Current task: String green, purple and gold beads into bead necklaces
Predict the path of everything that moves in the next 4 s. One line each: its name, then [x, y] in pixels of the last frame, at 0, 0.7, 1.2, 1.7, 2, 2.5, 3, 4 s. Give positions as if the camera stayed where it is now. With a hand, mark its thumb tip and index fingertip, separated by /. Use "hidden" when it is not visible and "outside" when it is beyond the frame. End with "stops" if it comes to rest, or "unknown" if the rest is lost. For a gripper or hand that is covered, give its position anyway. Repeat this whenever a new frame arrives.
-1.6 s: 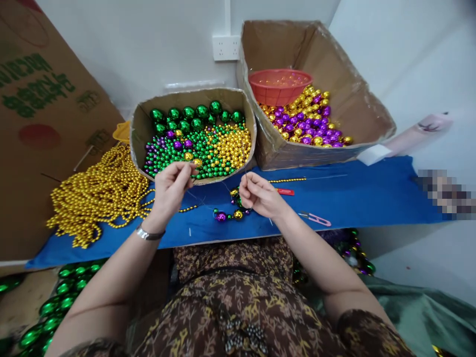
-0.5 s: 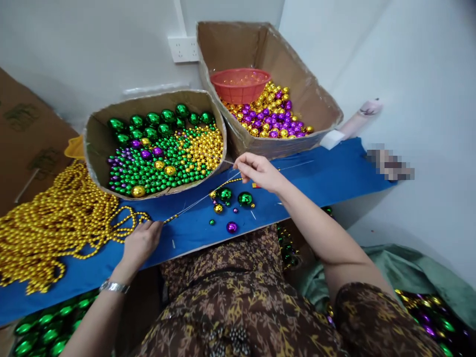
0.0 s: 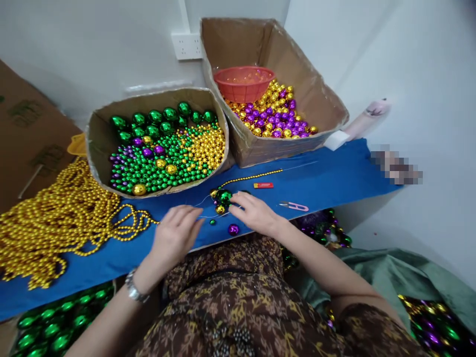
long beading needle with white thread: [212, 216] [232, 218] [237, 217] [239, 218] [242, 216] [235, 213] stops
left hand: [199, 221]/[200, 212] [222, 221]/[225, 217] [228, 216]/[230, 217] [232, 217]/[233, 218] [234, 217]/[237, 215] [235, 218]/[236, 217] [232, 217]/[234, 214] [229, 216]/[231, 212]
right hand: [234, 208]/[230, 209] [282, 206]/[278, 202] [271, 203]/[269, 204] [272, 205]/[269, 205] [260, 202]/[257, 203] [242, 208]/[240, 208] [239, 209]/[238, 211] [237, 211]/[237, 209]

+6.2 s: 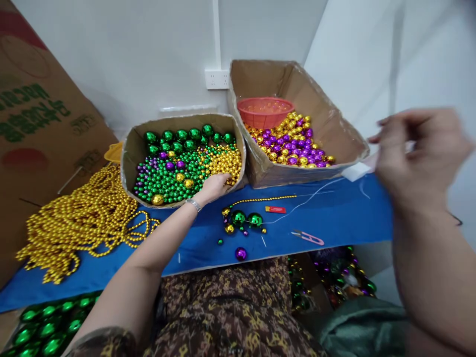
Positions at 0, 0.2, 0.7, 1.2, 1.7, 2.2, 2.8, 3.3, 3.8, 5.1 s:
long beading needle with white thread: [364, 129] [275, 174] [243, 204] [241, 206] [249, 202] [245, 217] [255, 210] [261, 203] [267, 198] [244, 224]
large purple bead: [241, 254] [241, 254] [241, 254] [241, 254] [241, 254] [241, 254] [241, 254] [241, 254] [244, 253] [218, 218]
large gold bead: [230, 229] [230, 229] [230, 229] [230, 229] [230, 227] [218, 211] [218, 213] [221, 228] [226, 231] [226, 231]
small gold bead: hidden hidden [220, 189] [222, 194] [253, 205] [258, 224] [268, 219] [275, 214] [279, 212] [258, 232]
left hand: [229, 185]/[231, 181] [228, 179]/[229, 177] [220, 188]/[220, 187] [224, 194]/[220, 190] [234, 229]/[234, 220] [215, 207]/[218, 203] [215, 211]/[217, 204] [224, 232]/[226, 222] [244, 256]/[249, 245] [215, 216]/[218, 208]
right hand: [375, 140]/[357, 135] [295, 188]/[291, 189] [263, 214]/[260, 216] [264, 218]/[260, 218] [266, 216]/[263, 216] [264, 226]/[261, 228] [275, 223]/[272, 222] [281, 218]/[277, 218] [284, 218]/[280, 217] [266, 235]/[263, 236]

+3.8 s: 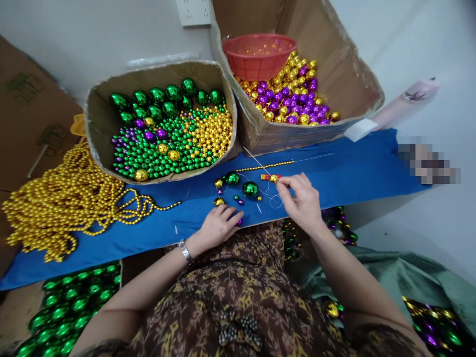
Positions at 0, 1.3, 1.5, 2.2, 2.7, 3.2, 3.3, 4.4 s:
long beading needle with white thread: [260, 165] [236, 194] [238, 192] [235, 199] [233, 197] [230, 198] [229, 198] [225, 198]
large purple bead: [239, 221] [206, 190] [205, 191] [213, 193] [215, 193] [214, 194] [214, 194] [233, 202]
small green bead: [213, 213] [213, 213] [213, 213] [213, 213] [213, 213] [213, 213] [213, 213] [203, 194]
small gold bead: [274, 178] [252, 201] [254, 199] [249, 201] [247, 200] [246, 202] stops
left hand: [238, 224]/[243, 213] [202, 188]/[206, 180] [203, 188]/[207, 181] [214, 191]/[216, 183] [217, 191]/[219, 184] [218, 196]/[220, 183] [218, 196]/[219, 182] [203, 194]/[206, 189]
right hand: [278, 184]/[274, 184] [260, 203]/[256, 204] [262, 201]/[258, 202] [257, 202]/[254, 203] [254, 202]/[250, 203] [254, 204]/[250, 206] stops

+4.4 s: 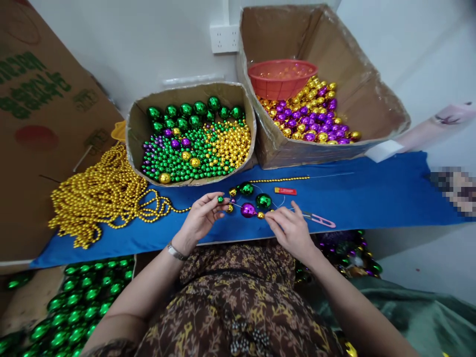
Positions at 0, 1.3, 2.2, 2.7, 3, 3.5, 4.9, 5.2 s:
large gold bead: [230, 208] [230, 206] [223, 195] [223, 193] [222, 193] [223, 193] [228, 200] [230, 200]
small green bead: [220, 199] [245, 200] [239, 204] [240, 202] [242, 202] [241, 202] [242, 205] [242, 207]
left hand: [220, 200]/[222, 195] [232, 205]/[232, 199] [220, 193]/[223, 186] [219, 190]/[222, 185] [217, 189]/[221, 184] [217, 190]/[221, 185] [233, 204]/[229, 193] [234, 205]/[230, 193]

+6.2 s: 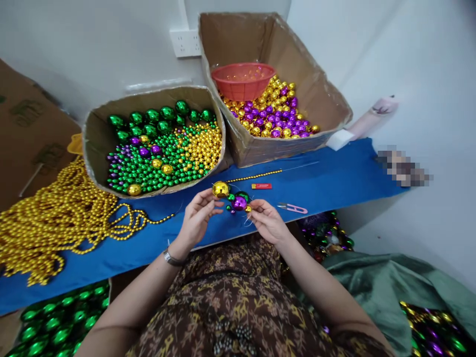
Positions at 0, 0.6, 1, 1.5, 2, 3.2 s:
long beading needle with white thread: [233, 198] [239, 198] [240, 197] [228, 208] [220, 205] [212, 205]
large purple bead: [239, 203] [245, 203] [247, 201] [236, 212] [239, 212] hidden
large gold bead: [220, 189] [227, 189] [228, 188] [215, 202] [224, 208] hidden
small green bead: [231, 197] [238, 197] [239, 196] [227, 207] [232, 211] hidden
small purple bead: hidden [233, 212] [227, 210] [219, 207] [211, 203] [209, 204]
left hand: [214, 202]/[214, 192] [230, 213]/[232, 210] [232, 215]/[237, 212] [208, 199]/[209, 198] [200, 201]/[200, 202] [187, 194]/[188, 191]
right hand: [252, 213]/[253, 205] [257, 211]/[258, 204] [259, 211]/[260, 204] [249, 219]/[249, 214] [250, 211]/[242, 207] [224, 209]/[221, 207]

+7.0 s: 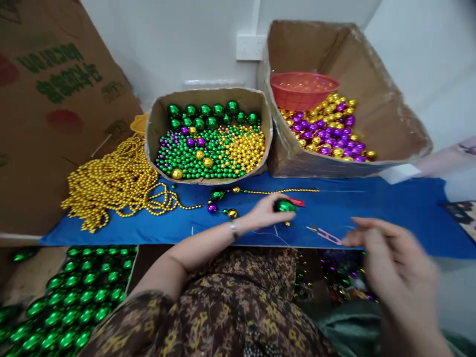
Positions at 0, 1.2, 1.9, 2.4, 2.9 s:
long beading needle with white thread: hidden [260, 208] [261, 221] [265, 226] [308, 208]
extra-large green bead: [284, 207] [230, 196] [245, 209] [254, 216] [311, 218]
left hand: [290, 214]/[290, 201] [231, 195]/[232, 185] [251, 222]/[246, 197] [258, 231]/[255, 201] [291, 224]/[294, 228]

